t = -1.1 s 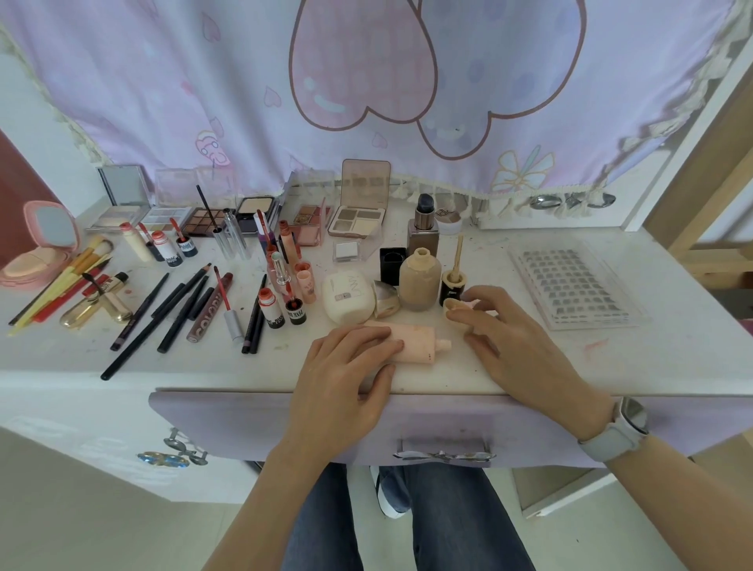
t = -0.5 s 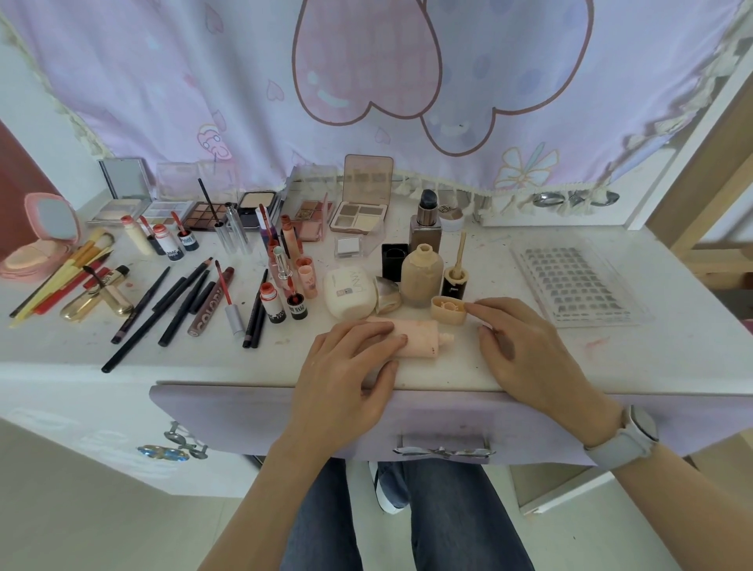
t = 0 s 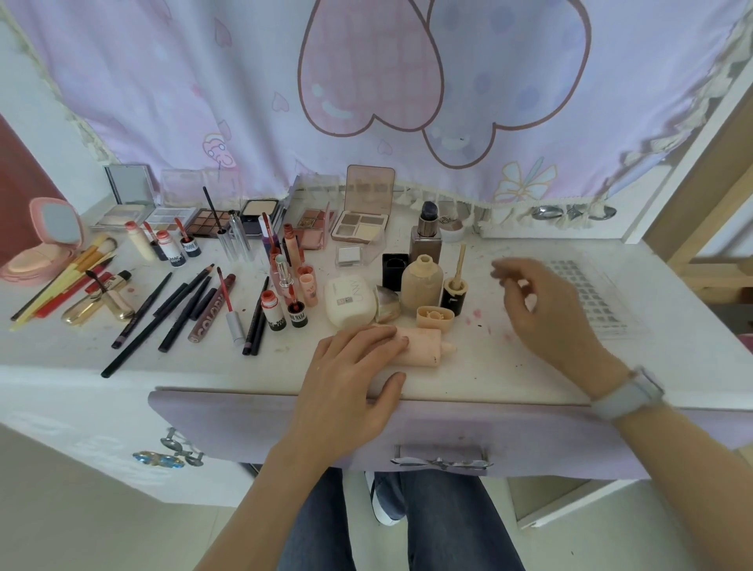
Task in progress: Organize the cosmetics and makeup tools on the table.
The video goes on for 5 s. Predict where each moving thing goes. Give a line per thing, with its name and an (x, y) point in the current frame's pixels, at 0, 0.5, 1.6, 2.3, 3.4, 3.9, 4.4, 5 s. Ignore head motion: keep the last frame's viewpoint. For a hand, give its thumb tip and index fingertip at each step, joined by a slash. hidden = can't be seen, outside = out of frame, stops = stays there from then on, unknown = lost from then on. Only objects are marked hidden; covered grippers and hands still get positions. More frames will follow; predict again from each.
small round concealer pot: (452, 232) (450, 231) (507, 224) (386, 367) (352, 340) (362, 128) (409, 205) (410, 225)
round pot lid with black logo: (452, 225) (450, 223) (516, 220) (366, 369) (364, 336) (469, 128) (443, 230) (443, 233)
left hand: (398, 370)/(402, 341) (409, 373)/(410, 337) (410, 372)/(411, 337) (391, 381)/(366, 321) (368, 363)/(352, 308) (378, 138)/(363, 122) (414, 221)/(412, 192) (411, 235)/(414, 201)
right hand: (508, 282)/(491, 264) (472, 247)/(448, 223) (494, 226)/(501, 201) (365, 328)/(361, 362) (361, 338)/(344, 302) (459, 136)/(462, 113) (433, 245)/(443, 232) (429, 243)/(441, 224)

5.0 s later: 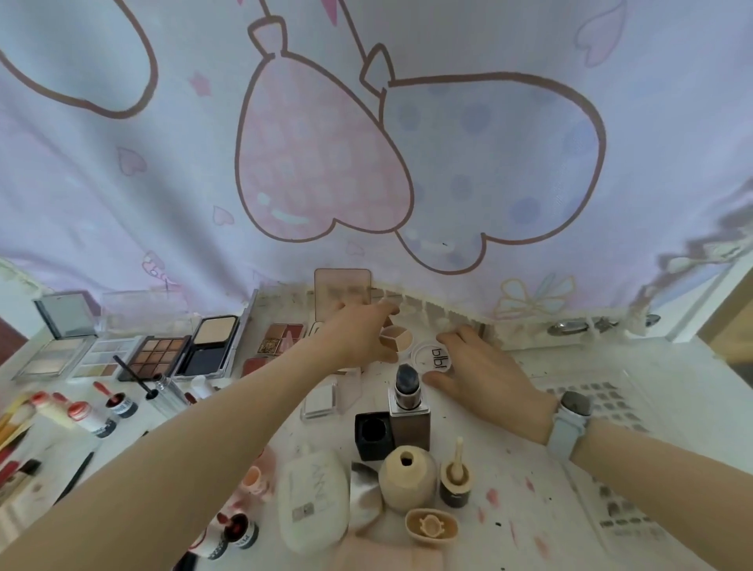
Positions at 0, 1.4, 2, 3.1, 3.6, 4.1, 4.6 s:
small round concealer pot: (395, 339) hidden hidden (424, 376) stops
false eyelash tray: (612, 459) (612, 459) (606, 498) (657, 435) (667, 434) (614, 459) (608, 455)
clear plastic eyelash tray lid: (614, 457) (614, 457) (607, 489) (645, 414) (657, 411) (743, 381) (680, 410)
left hand: (397, 351)/(398, 303) outside/(555, 539) (585, 520)/(561, 462) (739, 498)/(746, 458) (680, 429)/(663, 389) (597, 409)/(540, 366) (645, 525)/(551, 424)
right hand: (420, 367)/(433, 333) (629, 539)/(616, 446) outside/(597, 500) (719, 520)/(683, 443) (728, 478)/(682, 415) outside outside

